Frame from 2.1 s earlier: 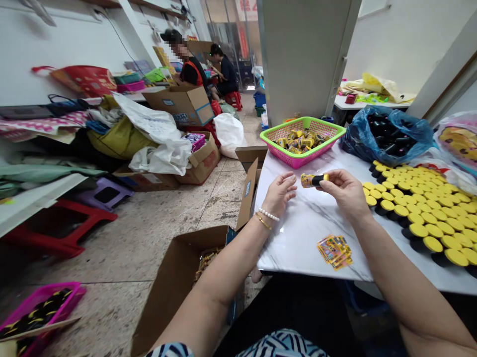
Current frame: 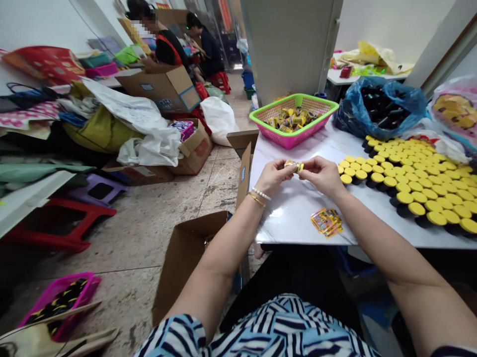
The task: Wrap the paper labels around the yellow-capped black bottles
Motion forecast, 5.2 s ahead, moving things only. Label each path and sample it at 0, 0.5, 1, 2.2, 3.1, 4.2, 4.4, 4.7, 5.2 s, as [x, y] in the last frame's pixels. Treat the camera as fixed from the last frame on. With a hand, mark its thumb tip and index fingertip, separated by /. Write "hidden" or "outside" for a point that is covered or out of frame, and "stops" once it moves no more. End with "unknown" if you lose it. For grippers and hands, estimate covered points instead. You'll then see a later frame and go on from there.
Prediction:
yellow-capped black bottle: [297, 168] [296, 174] [293, 172] [293, 174] [292, 174] [288, 175] [288, 173] [281, 167] hidden
left hand: [299, 168]/[293, 168] [294, 162]/[295, 171] [294, 163]/[291, 168] [293, 159]/[293, 170] [294, 163]/[293, 169] [287, 163]/[287, 172] [285, 162]/[285, 170] [279, 157]/[283, 165] [278, 154]/[278, 168]
right hand: [298, 174]/[301, 169] [300, 176]/[300, 167] [296, 174]/[297, 169] [297, 175]/[296, 169] [295, 173]/[295, 168] [289, 178]/[289, 169] [285, 176]/[288, 167] [276, 171]/[282, 162] [272, 128]/[280, 111]

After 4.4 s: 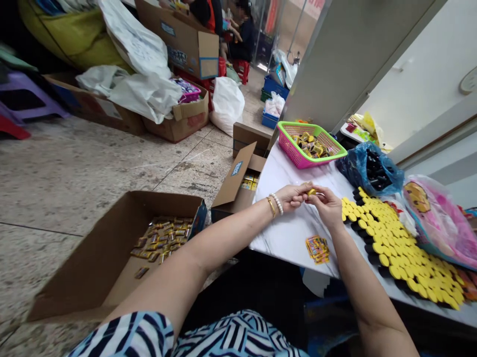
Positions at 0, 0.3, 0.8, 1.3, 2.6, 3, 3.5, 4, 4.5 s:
yellow-capped black bottle: hidden hidden hidden [343, 215] hidden hidden hidden hidden [332, 201]
left hand: [311, 183]/[311, 190] [310, 177]/[309, 185] [310, 174]/[302, 184] [321, 193]/[314, 196] [323, 191]/[317, 190] [327, 192]/[317, 195] [327, 184]/[317, 193] [327, 191]/[319, 194] [323, 191]/[319, 193]
right hand: [310, 196]/[312, 188] [307, 188]/[310, 182] [303, 147]/[313, 137] [336, 199]/[336, 192] [332, 192]/[326, 199] [324, 195]/[320, 199] [331, 191]/[324, 196] [325, 193]/[320, 197] [335, 196]/[332, 190]

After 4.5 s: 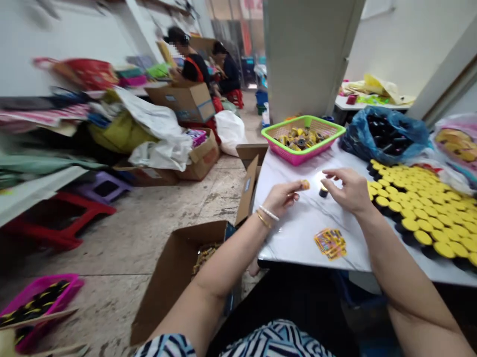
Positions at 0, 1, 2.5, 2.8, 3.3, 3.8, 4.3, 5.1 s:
yellow-capped black bottle: [323, 189] [314, 181] [310, 187] [306, 189] [306, 188] [307, 187] [305, 188] [304, 196]
yellow printed label: [305, 184] [302, 182] [298, 186] [301, 189] [301, 189] [302, 186] [301, 189] [300, 194]
left hand: [307, 183]/[307, 186] [298, 179]/[299, 181] [303, 179]/[304, 179] [309, 187]/[309, 186] [308, 188]/[308, 186] [307, 188]/[305, 186] [305, 182]/[307, 183] [302, 179]/[302, 195]
right hand: [322, 184]/[322, 177] [316, 184]/[320, 178] [311, 193]/[315, 182] [307, 196]/[308, 185] [308, 194]/[309, 185] [309, 192]/[311, 185] [308, 194]/[308, 186] [306, 198]/[306, 190]

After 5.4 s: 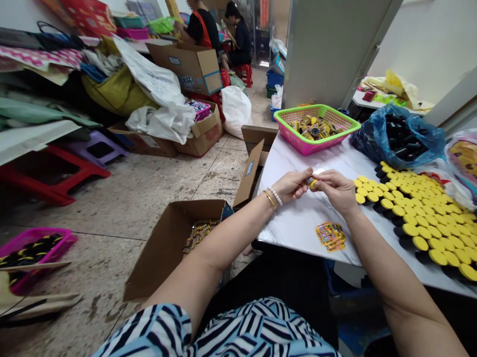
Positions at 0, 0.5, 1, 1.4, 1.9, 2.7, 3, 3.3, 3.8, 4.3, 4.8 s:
yellow-capped black bottle: hidden hidden hidden [354, 197] [334, 198] [340, 199] [340, 199] [340, 199] hidden hidden hidden
yellow printed label: hidden hidden hidden hidden [325, 224] [325, 224] [325, 224] [326, 223] [317, 173] [319, 176] [318, 177]
left hand: [312, 167]/[310, 182] [319, 181]/[319, 191] [306, 169]/[302, 173] [323, 202]/[321, 200] [324, 229]/[322, 226] [328, 220]/[331, 218] [328, 219]/[329, 219] [330, 222]/[330, 223] [321, 176]/[318, 174] [312, 163]/[309, 168] [317, 167]/[313, 170]
right hand: [316, 184]/[316, 176] [317, 192]/[319, 183] [344, 150]/[347, 151] [348, 197]/[356, 193] [333, 197]/[334, 190] [361, 214]/[355, 212] [357, 221]/[353, 221] [353, 222]/[349, 221] [321, 176]/[319, 183] [328, 168]/[320, 180] [326, 170]/[319, 181]

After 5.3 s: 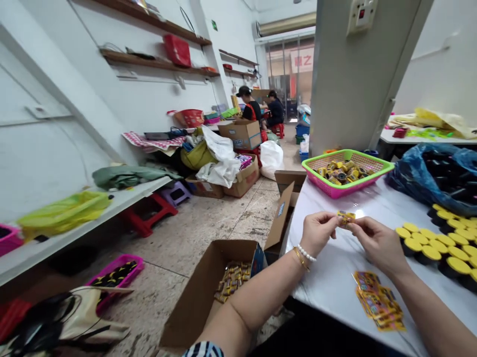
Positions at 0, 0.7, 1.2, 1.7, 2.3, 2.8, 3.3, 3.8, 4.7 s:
yellow-capped black bottle: hidden [375, 235] [357, 219] [354, 223] [350, 222] [348, 227] [347, 226] [350, 228] [342, 228]
left hand: [346, 218]/[345, 222] [339, 214]/[338, 216] [340, 214]/[339, 216] [339, 211]/[336, 217] [346, 218]/[343, 216] [348, 222]/[349, 218] [348, 221]/[346, 223] [347, 218]/[349, 227] [342, 214]/[343, 229]
right hand: [350, 225]/[348, 226] [371, 237]/[370, 230] [359, 224]/[361, 213] [351, 230]/[356, 220] [353, 231]/[353, 218] [352, 232]/[350, 223] [349, 231]/[347, 219] [355, 231]/[354, 223] [345, 232]/[345, 227]

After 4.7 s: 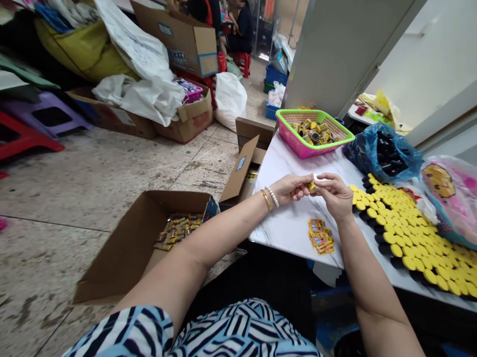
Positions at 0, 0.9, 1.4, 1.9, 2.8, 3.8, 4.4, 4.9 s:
yellow printed label: hidden hidden [321, 234] [311, 185] [313, 184] [315, 180] stops
left hand: [315, 173]/[313, 187] [326, 211]/[324, 208] [322, 234]/[321, 229] [326, 217]/[323, 215] [318, 173]/[308, 183] [317, 173]/[307, 178] [314, 169]/[310, 173] [319, 176]/[313, 177]
right hand: [316, 189]/[317, 184] [351, 166]/[349, 168] [351, 212]/[347, 208] [349, 224]/[345, 220] [320, 178]/[315, 181] [315, 182]/[314, 182] [322, 177]/[318, 180] [313, 182]/[315, 179]

